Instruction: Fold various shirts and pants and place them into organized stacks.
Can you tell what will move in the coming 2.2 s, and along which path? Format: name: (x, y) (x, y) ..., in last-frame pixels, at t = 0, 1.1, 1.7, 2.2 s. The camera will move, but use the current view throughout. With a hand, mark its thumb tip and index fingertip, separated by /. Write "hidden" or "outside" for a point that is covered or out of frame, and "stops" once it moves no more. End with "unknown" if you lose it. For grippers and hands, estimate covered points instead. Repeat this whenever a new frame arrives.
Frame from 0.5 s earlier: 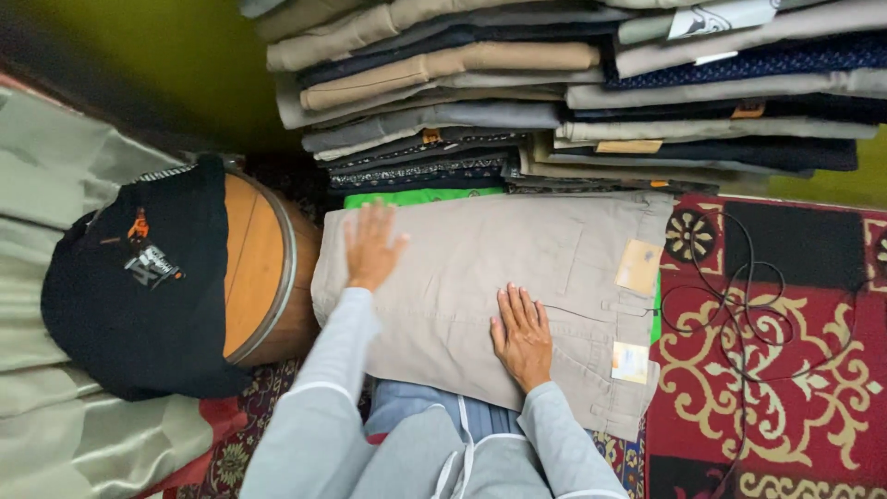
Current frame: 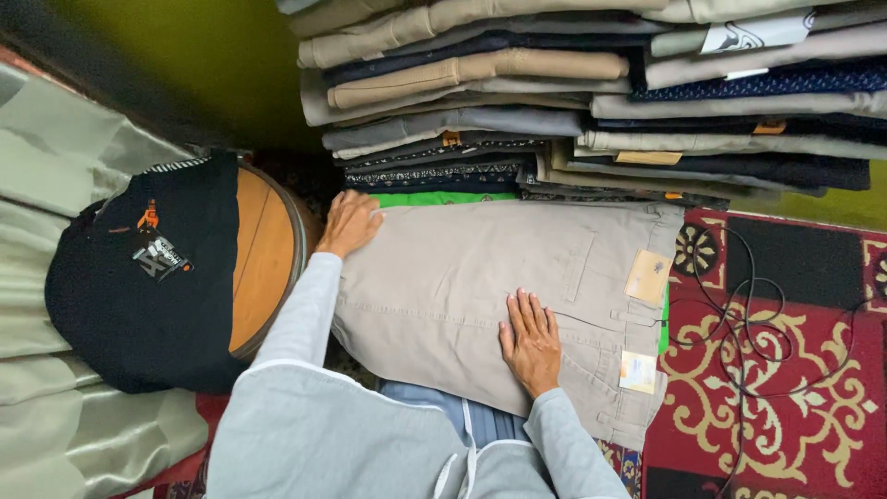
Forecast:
beige folded shorts: (502, 302) (501, 305) (490, 306) (479, 304)
left hand: (383, 217)/(378, 210) (433, 243)/(419, 213) stops
right hand: (501, 324)/(509, 295) (502, 327)/(510, 298) (476, 238)/(488, 204) (575, 251)/(601, 223)

